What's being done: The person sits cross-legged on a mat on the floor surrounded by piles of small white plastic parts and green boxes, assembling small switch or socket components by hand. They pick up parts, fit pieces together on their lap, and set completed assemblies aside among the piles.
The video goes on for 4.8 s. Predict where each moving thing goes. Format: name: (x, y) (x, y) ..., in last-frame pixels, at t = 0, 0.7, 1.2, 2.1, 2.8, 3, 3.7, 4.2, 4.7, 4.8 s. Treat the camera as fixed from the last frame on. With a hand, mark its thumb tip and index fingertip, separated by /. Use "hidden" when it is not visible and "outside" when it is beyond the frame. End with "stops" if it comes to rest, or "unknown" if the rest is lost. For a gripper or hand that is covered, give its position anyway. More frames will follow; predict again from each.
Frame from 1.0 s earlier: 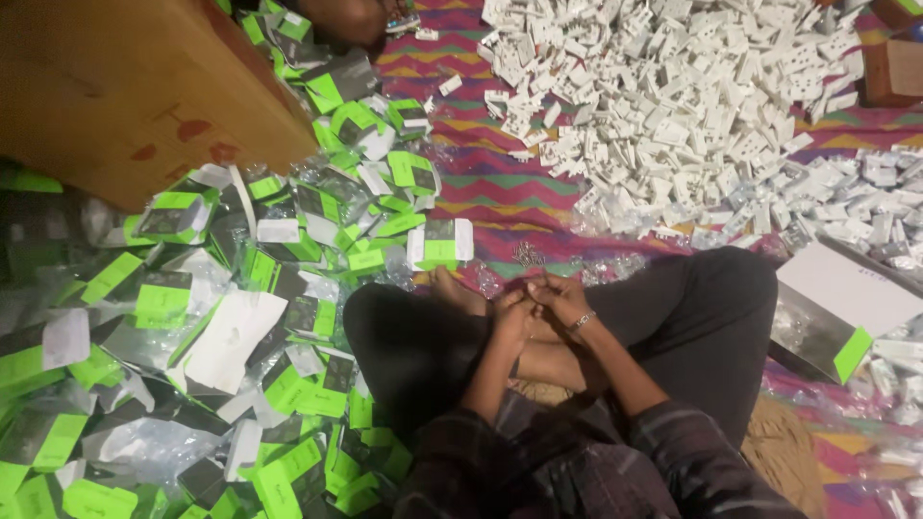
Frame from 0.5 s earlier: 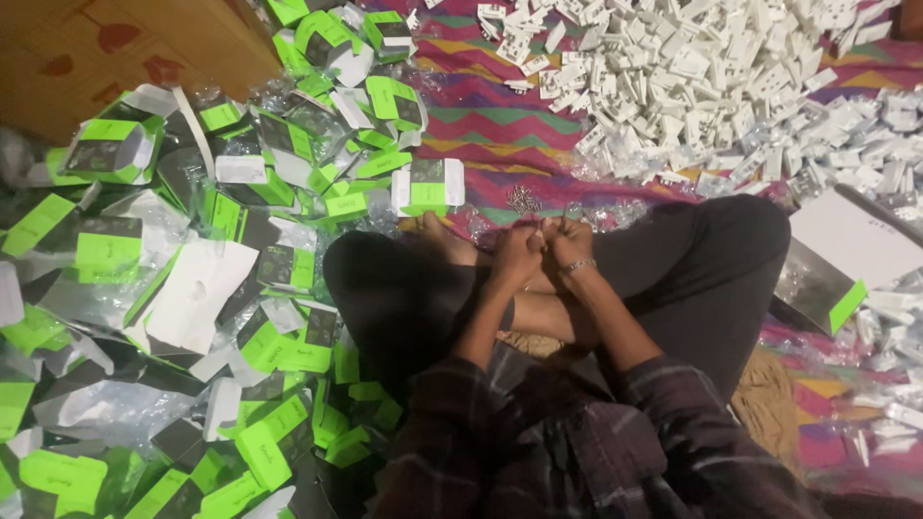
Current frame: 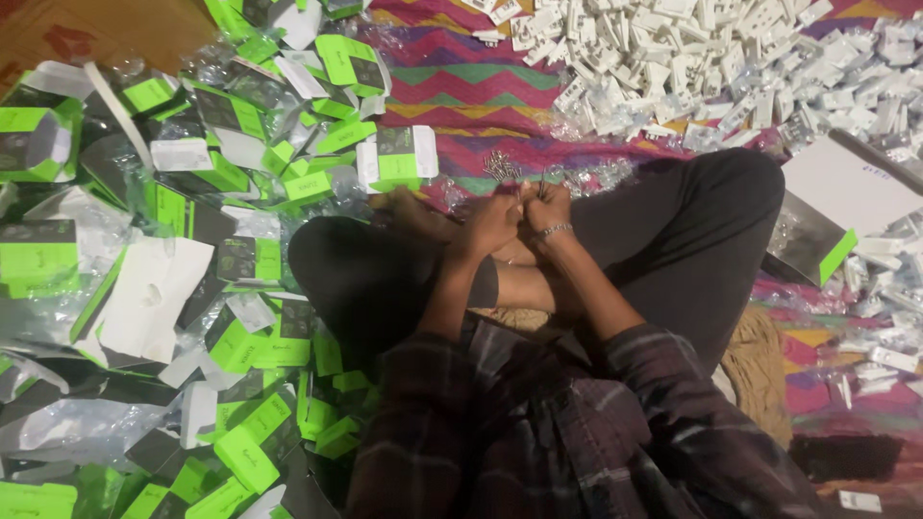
small screwdriver: (542, 190) (616, 159) (608, 166) (525, 180) (515, 177) (517, 172) (525, 174) stops
small clear screw packet: (519, 196) (487, 163) (478, 169) (497, 172) (492, 179) (495, 180) (502, 180) stops
left hand: (528, 218)/(529, 212) (497, 168)/(487, 155) (486, 167)/(485, 165) (492, 161)/(480, 180) (497, 179)/(502, 173) (500, 185)/(500, 170) (504, 184)/(507, 185) stops
right hand: (520, 171)/(518, 188) (591, 151)/(589, 173) (585, 154)/(583, 177) (522, 179)/(519, 164) (495, 178)/(493, 178) (502, 176)/(502, 186) (506, 175)/(506, 178) (506, 184)/(506, 194) stops

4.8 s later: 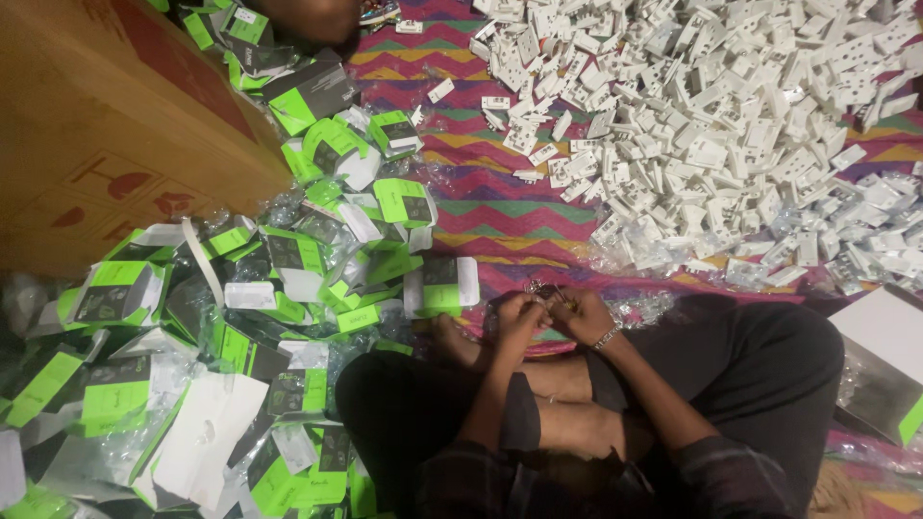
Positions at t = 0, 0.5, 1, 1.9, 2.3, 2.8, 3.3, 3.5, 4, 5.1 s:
left hand: (545, 301)/(547, 300) (548, 303)/(544, 298) (550, 301)/(553, 297) (544, 301)/(547, 300) (544, 296)/(546, 298) (542, 304)/(545, 297) (568, 331)/(572, 322) (549, 310)/(545, 302) (554, 309)/(557, 305) (546, 293)/(554, 298)
right hand: (549, 303)/(549, 309) (550, 310)/(549, 304) (560, 294)/(559, 290) (553, 319)/(552, 311) (550, 317)/(550, 312) (548, 318)/(551, 312) (579, 271)/(578, 265) (554, 298)/(552, 297) (559, 299)/(559, 306) (557, 308)/(561, 317)

